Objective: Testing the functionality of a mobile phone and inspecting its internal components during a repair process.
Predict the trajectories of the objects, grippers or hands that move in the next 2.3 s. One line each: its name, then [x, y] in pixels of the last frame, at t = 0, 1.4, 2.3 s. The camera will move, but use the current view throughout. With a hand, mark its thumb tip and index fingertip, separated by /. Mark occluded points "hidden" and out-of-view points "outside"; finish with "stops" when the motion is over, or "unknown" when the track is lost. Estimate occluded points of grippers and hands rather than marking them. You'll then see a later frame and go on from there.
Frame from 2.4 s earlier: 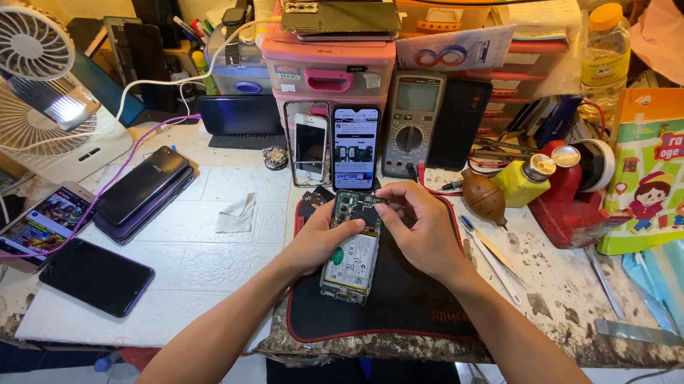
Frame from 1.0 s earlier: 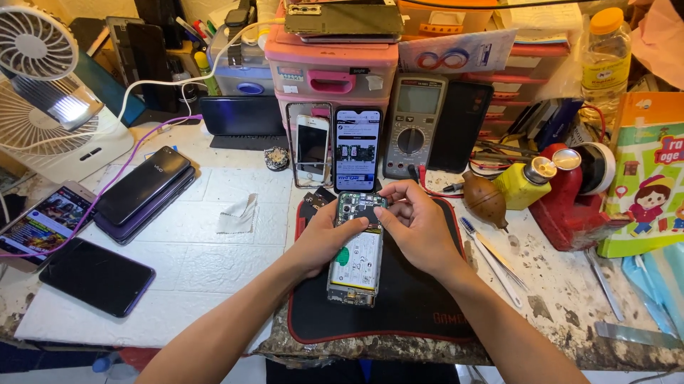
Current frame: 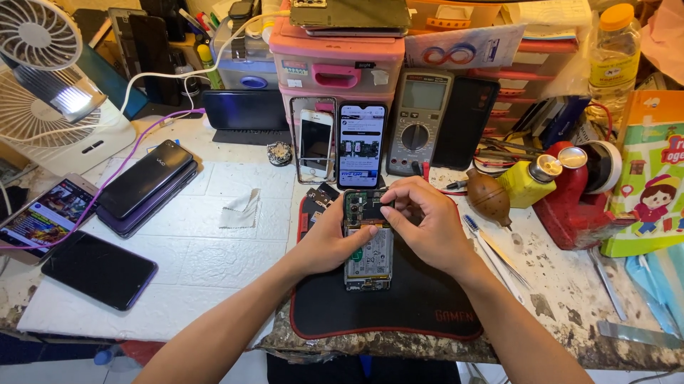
right hand: [385, 210]/[382, 201] [384, 204]/[382, 188] [396, 198]/[396, 179]

